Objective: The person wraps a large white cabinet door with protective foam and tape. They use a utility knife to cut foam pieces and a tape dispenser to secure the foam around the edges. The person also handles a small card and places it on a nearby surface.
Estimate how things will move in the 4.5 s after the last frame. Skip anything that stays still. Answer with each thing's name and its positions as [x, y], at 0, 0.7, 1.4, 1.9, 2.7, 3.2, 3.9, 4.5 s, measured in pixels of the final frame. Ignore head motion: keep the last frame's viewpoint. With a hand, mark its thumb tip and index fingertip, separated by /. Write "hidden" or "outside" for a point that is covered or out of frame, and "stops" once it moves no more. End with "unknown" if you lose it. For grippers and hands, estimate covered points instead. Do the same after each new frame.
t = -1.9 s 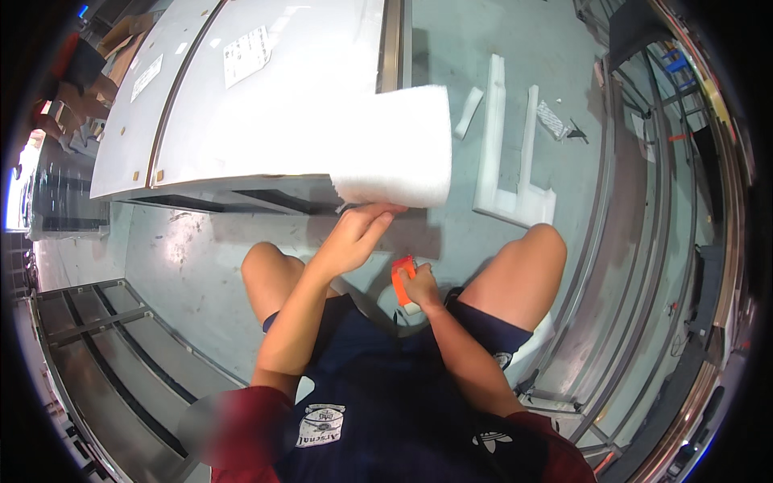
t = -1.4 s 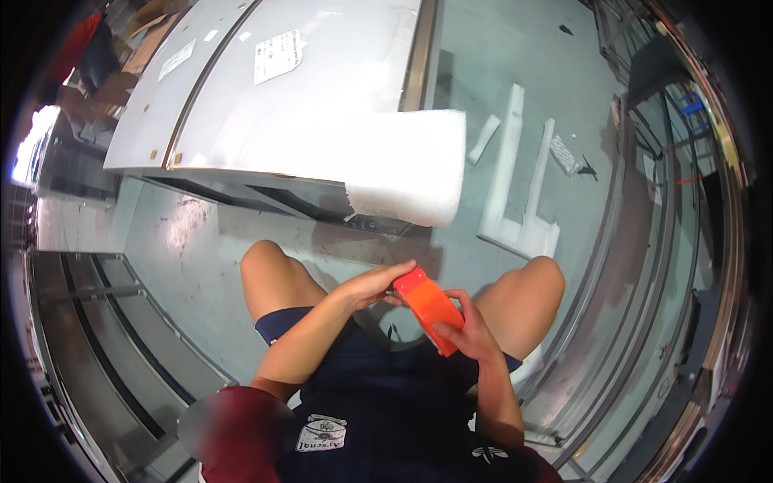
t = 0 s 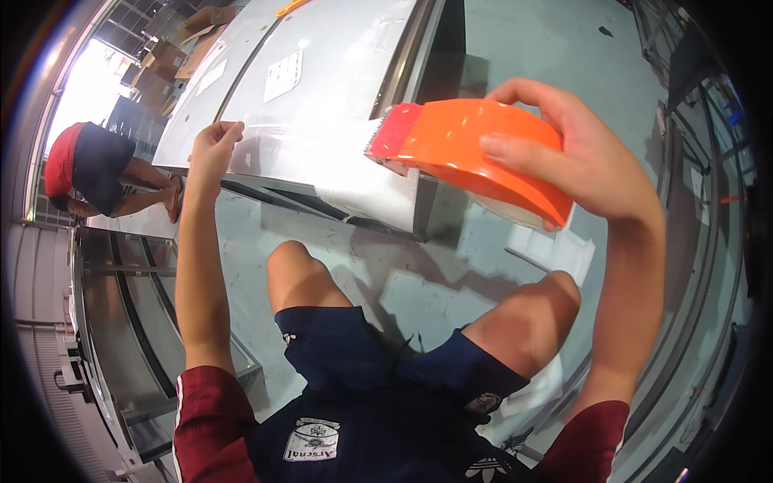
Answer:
orange tape dispenser: [473, 157] [489, 177] [436, 189] [403, 179] [520, 175] [519, 181] [525, 179] [535, 213]
thin white foam wrap: [368, 179] [383, 171] [359, 171] [393, 141] [364, 139] [364, 190] [376, 162] [376, 162]
left hand: [242, 127]/[243, 134] [352, 145]/[342, 105] [358, 158]/[326, 98] [388, 212]/[383, 184] [398, 209]/[370, 187] [415, 204]/[382, 189] [434, 201]/[437, 175] [406, 214]/[398, 185]
right hand: [493, 154]/[495, 131] [516, 182]/[507, 160] [441, 192]/[444, 181] [399, 189]/[404, 166] [522, 176]/[534, 173] [524, 182]/[534, 179] [536, 173]/[540, 172] [567, 221]/[547, 195]

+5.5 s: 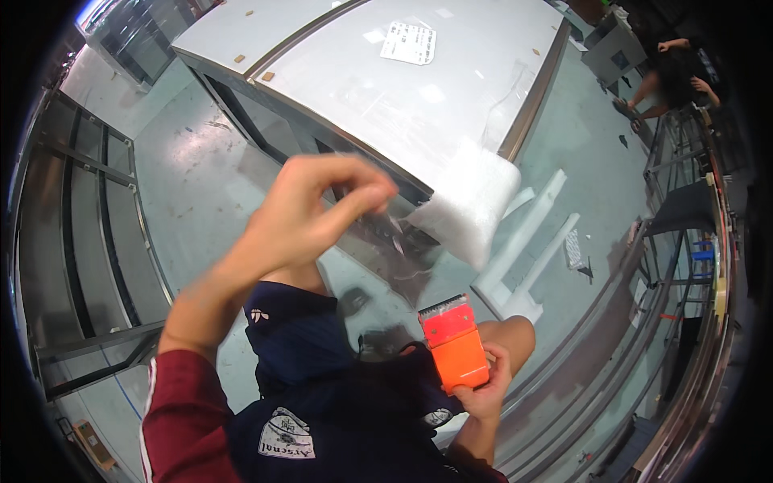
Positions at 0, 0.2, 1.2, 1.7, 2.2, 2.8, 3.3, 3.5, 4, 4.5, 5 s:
orange tape dispenser: [455, 344] [461, 323] [500, 199] [428, 344] [417, 297] [422, 308] [404, 321] [409, 320] [448, 318] [413, 371] [430, 373]
thin white foam wrap: [469, 203] [469, 203] [469, 203] [469, 203] [494, 200] [473, 200] [474, 196] [466, 200] [479, 197] stops
left hand: [382, 191]/[385, 190] [451, 107]/[451, 105] [453, 54]/[453, 29] [448, 49]/[443, 22] [445, 244]/[503, 218] [444, 287]/[460, 279] [437, 245]/[459, 261] [433, 248]/[445, 253] [422, 310]/[415, 307] [387, 382]/[374, 374] [362, 386]/[345, 370]
right hand: [445, 390]/[478, 341] [448, 377]/[487, 331] [524, 202]/[527, 188] [428, 363]/[450, 346] [416, 316]/[432, 305] [419, 298]/[436, 297] [409, 313]/[423, 315] [416, 313]/[427, 316] [472, 332]/[458, 322] [455, 388]/[436, 370] [437, 447]/[467, 394]

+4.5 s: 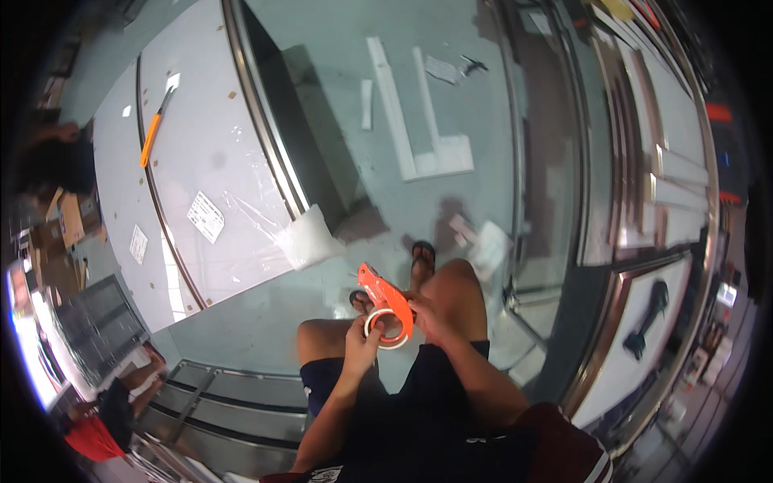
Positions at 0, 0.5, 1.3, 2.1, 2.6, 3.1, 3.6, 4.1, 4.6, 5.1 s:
orange tape dispenser: [384, 308] [360, 343] [284, 270] [237, 291] [236, 217] [239, 205] [214, 201] [190, 218] [227, 188] [228, 182]
large notched white foam block: [486, 245] [486, 245] [486, 245] [486, 245] [486, 245] [486, 245] [486, 245] [483, 249] [483, 242] [394, 6]
left hand: [380, 323]/[376, 322] [341, 359]/[336, 357] [287, 312]/[295, 312] [251, 313]/[262, 314] [239, 248]/[257, 255] [249, 234]/[251, 244] [199, 239]/[204, 254] [174, 261]/[172, 273] [205, 253]/[209, 249] [277, 224]/[272, 221]
right hand: [405, 300]/[394, 296] [369, 363]/[378, 327] [446, 270]/[450, 271] [467, 291]/[474, 295] [461, 222]/[461, 233] [476, 224]/[476, 234] [457, 246]/[461, 254] [438, 246]/[447, 250] [442, 240]/[449, 241] [448, 48]/[447, 35]

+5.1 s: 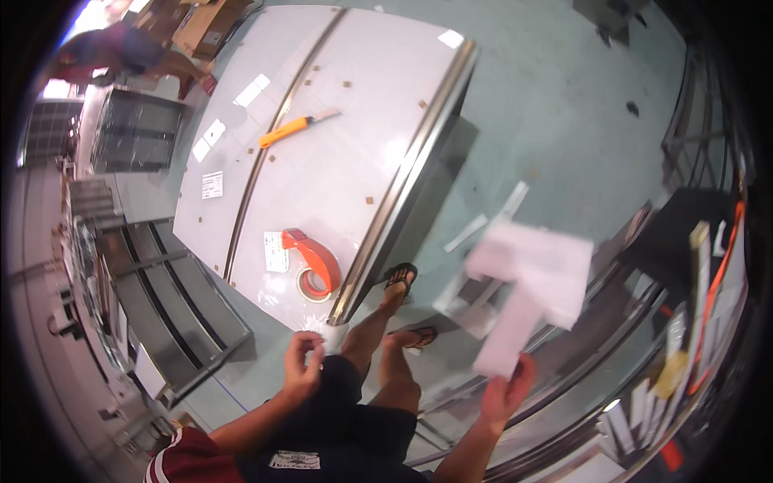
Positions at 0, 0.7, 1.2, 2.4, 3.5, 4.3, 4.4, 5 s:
large notched white foam block: [535, 275] [177, 317] [191, 330] [233, 183] [327, 52] [262, 130] stops
small white foam strip: hidden hidden hidden hidden hidden [228, 274] [254, 284] [382, 208]
yellow-orange utility knife: [291, 128] [291, 128] [315, 141] [149, 390] [302, 57] [372, 127] [365, 128] [330, 151]
left hand: [316, 346]/[315, 337] [187, 338]/[206, 326] [194, 342]/[216, 324] [210, 363]/[227, 342] [240, 119]/[253, 158] [190, 280]/[208, 254] [215, 294]/[233, 270] [360, 233]/[374, 199]
right hand: [497, 374]/[514, 357] [302, 196]/[306, 202] [322, 131]/[327, 145] [179, 391]/[151, 360] [349, 53]/[323, 43] [376, 137]/[374, 121] [368, 139]/[369, 121] [369, 163]/[362, 205]

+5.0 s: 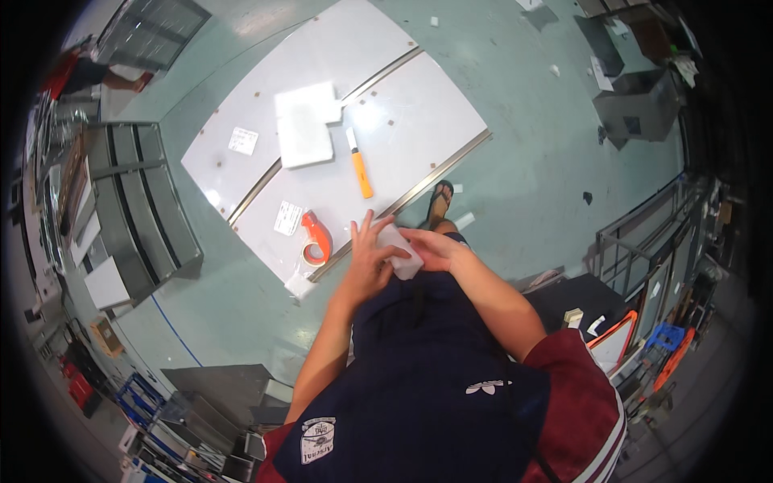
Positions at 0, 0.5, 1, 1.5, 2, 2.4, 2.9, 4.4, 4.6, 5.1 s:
orange tape dispenser: [316, 238] [316, 238] [316, 238] [316, 238] [316, 238] [316, 238] [316, 238] [299, 251] [298, 251] [357, 226]
small white foam strip: [400, 251] [493, 145] [484, 143] [495, 129] stops
left hand: [387, 261]/[403, 253] [408, 222]/[402, 207] [441, 215]/[435, 209] [428, 219]/[424, 216] [426, 219]/[423, 216] [434, 217]/[431, 214] [425, 212]/[424, 209] [306, 260]/[292, 265] [310, 256]/[296, 266] [375, 235]/[356, 236]
right hand: [401, 223]/[383, 235] [493, 148]/[500, 150] [486, 138]/[483, 146] [493, 143]/[495, 127] [492, 149]/[492, 135] [480, 139]/[487, 138] [470, 136]/[483, 134] [508, 180]/[502, 180] [491, 188]/[486, 189] [442, 210]/[440, 200]

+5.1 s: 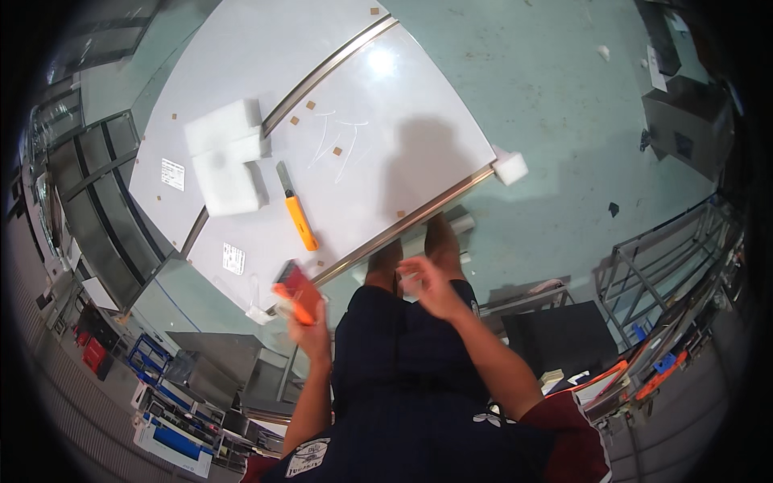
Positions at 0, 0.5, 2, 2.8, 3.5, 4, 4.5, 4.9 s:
orange tape dispenser: [297, 295] [483, 253] [464, 311] [559, 282] [522, 218] [412, 165] [399, 181] [333, 346]
small white foam strip: [510, 167] [510, 167] [510, 167] [515, 176] [436, 237] [327, 307] [275, 356] [296, 384]
left hand: [321, 301]/[301, 296] [417, 296]/[414, 269] [399, 269]/[393, 279] [500, 200]/[506, 166] [423, 257]/[407, 239] [319, 299]/[291, 280] [267, 341]/[247, 321] [294, 377]/[259, 351]
right hand: [405, 282]/[406, 261] [447, 288]/[476, 233] [433, 341]/[444, 292] [528, 302]/[538, 283] [529, 220]/[527, 202] [428, 155]/[431, 145] [401, 177]/[410, 165] [282, 367]/[269, 335]

